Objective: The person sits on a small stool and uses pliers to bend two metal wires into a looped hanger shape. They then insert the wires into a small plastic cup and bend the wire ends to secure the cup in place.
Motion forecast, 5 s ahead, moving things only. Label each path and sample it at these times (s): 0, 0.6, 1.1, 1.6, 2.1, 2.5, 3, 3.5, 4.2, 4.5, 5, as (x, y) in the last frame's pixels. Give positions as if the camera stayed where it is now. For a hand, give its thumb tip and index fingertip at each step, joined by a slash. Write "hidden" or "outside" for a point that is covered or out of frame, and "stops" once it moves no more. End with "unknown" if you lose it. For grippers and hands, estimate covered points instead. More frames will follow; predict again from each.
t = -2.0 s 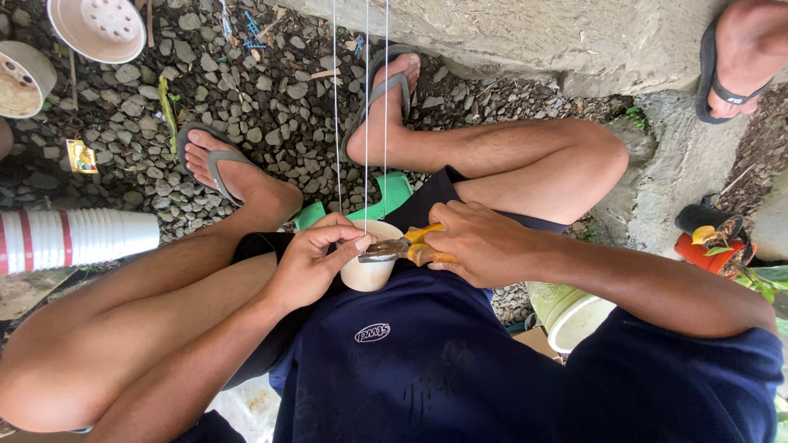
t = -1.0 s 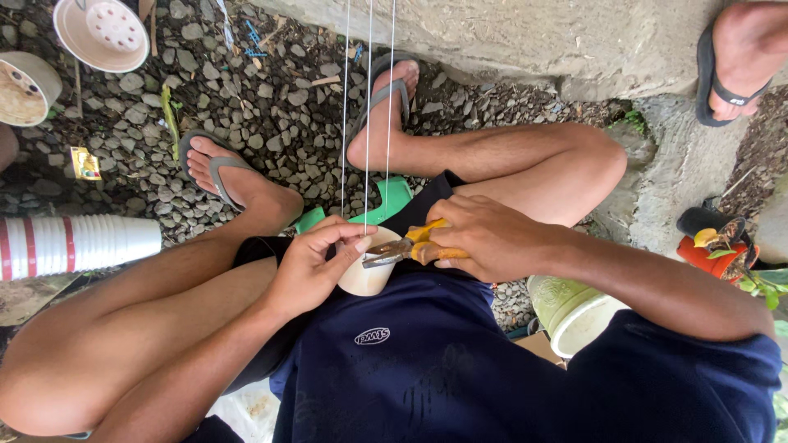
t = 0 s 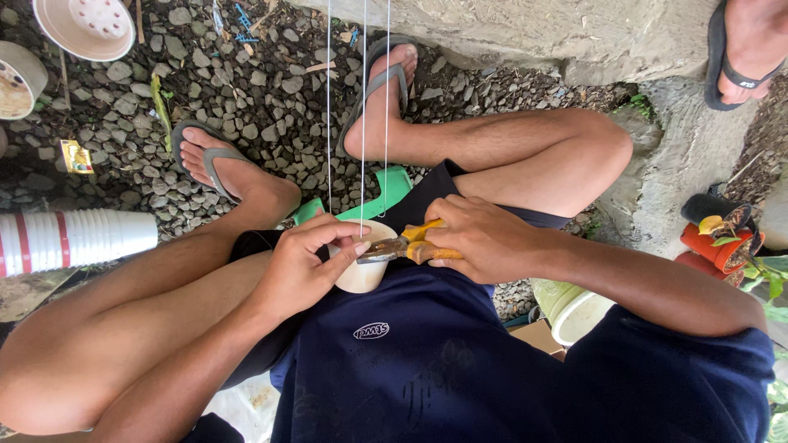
left hand: (363, 250)/(366, 230) (366, 247)/(368, 231) (361, 249)/(362, 234) (368, 253)/(365, 242) (367, 250)/(367, 243) (367, 251)/(367, 246) (371, 248)/(369, 247) (368, 245)/(372, 237) stops
right hand: (432, 269)/(425, 252) (444, 270)/(432, 250) (436, 274)/(427, 255) (442, 274)/(438, 254) (442, 270)/(439, 251) (441, 270)/(439, 253) (439, 270)/(442, 251) (434, 263)/(428, 242) (444, 263)/(434, 244) stops

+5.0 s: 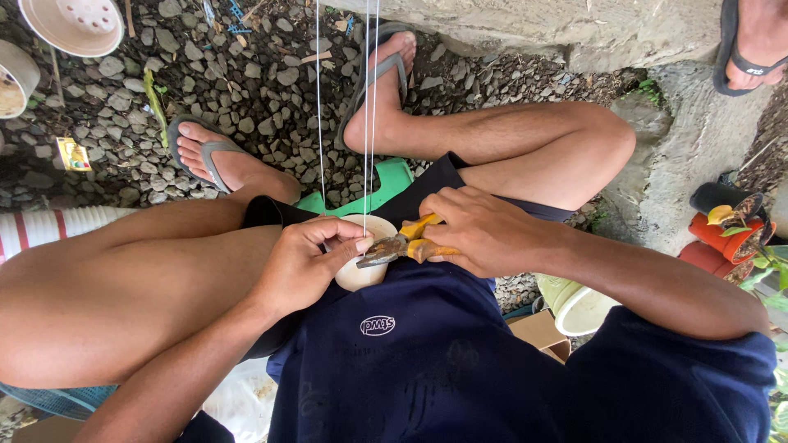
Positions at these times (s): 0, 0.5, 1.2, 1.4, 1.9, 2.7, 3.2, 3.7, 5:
three-strand metal wire hanger: (366, 116) (368, 117) (369, 116) (369, 115) (364, 116) (364, 116) (364, 117) (364, 117) (352, 104)
left hand: (366, 244)/(368, 238) (364, 247)/(368, 241) (365, 248)/(369, 242) (365, 249)/(369, 243) (363, 247)/(367, 243) (366, 248)/(368, 245) (366, 249)/(368, 245) (365, 248)/(367, 245) (357, 261)/(358, 243)

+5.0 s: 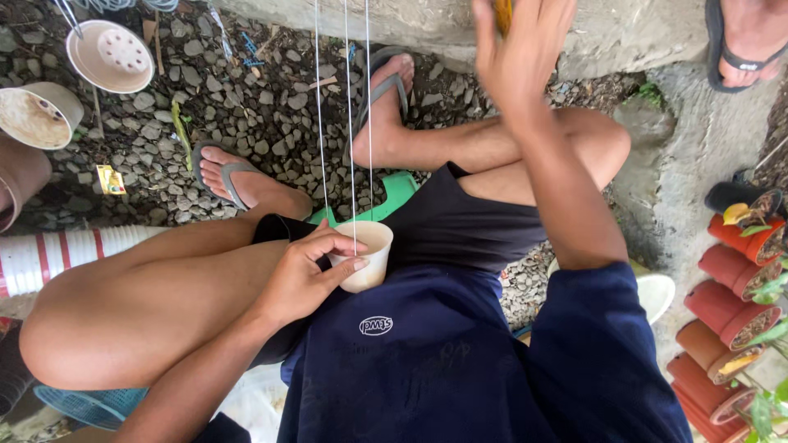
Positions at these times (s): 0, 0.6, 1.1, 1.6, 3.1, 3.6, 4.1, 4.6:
small white plastic cup: (362, 256) (355, 254) (357, 261) (373, 269) (368, 268) stops
three-strand metal wire hanger: (350, 121) (337, 104) (338, 110) (376, 145) (366, 148) stops
left hand: (359, 264)/(360, 247) (373, 286)/(364, 250) (372, 278)/(365, 258) (366, 287)/(369, 269) (365, 275)/(371, 262) (372, 283)/(366, 268) (374, 283)/(365, 272) (376, 285)/(366, 276)

